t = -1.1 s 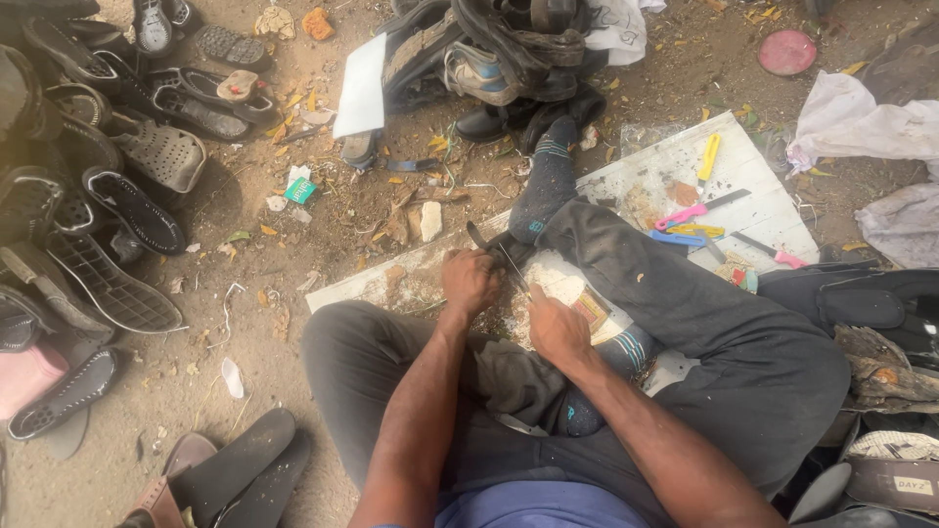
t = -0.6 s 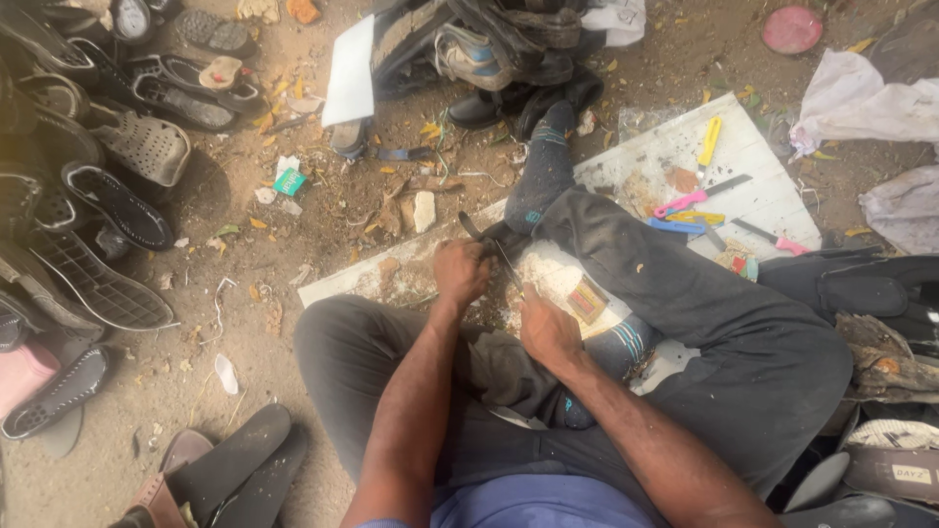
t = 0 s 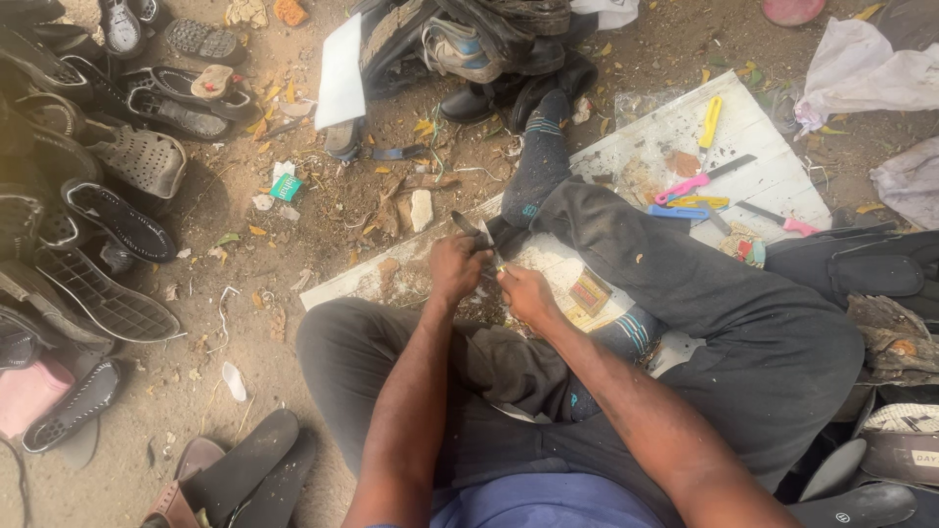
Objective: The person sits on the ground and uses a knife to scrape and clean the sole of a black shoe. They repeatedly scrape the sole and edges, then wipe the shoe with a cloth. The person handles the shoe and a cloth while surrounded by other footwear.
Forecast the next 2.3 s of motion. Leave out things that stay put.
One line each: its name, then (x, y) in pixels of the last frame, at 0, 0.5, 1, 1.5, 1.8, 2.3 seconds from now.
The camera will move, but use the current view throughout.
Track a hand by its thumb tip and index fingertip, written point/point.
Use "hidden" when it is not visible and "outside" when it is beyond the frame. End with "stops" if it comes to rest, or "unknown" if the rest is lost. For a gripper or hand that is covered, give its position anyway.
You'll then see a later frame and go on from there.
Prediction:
black shoe: (483, 236) (489, 237) (488, 244) (514, 265) (530, 266) (539, 274)
knife with shiny blade: (496, 257) (496, 284) (484, 316) (518, 320) (537, 344) (532, 323)
left hand: (490, 250)/(487, 247) (489, 246)/(484, 237) (481, 246)/(480, 242) (511, 260)/(514, 261) (526, 261)/(529, 264) (527, 260)/(532, 268)
right hand: (502, 278)/(502, 293) (493, 299)/(493, 301) (481, 325)/(487, 307) (513, 327)/(517, 321) (529, 346)/(533, 344) (530, 334)/(531, 336)

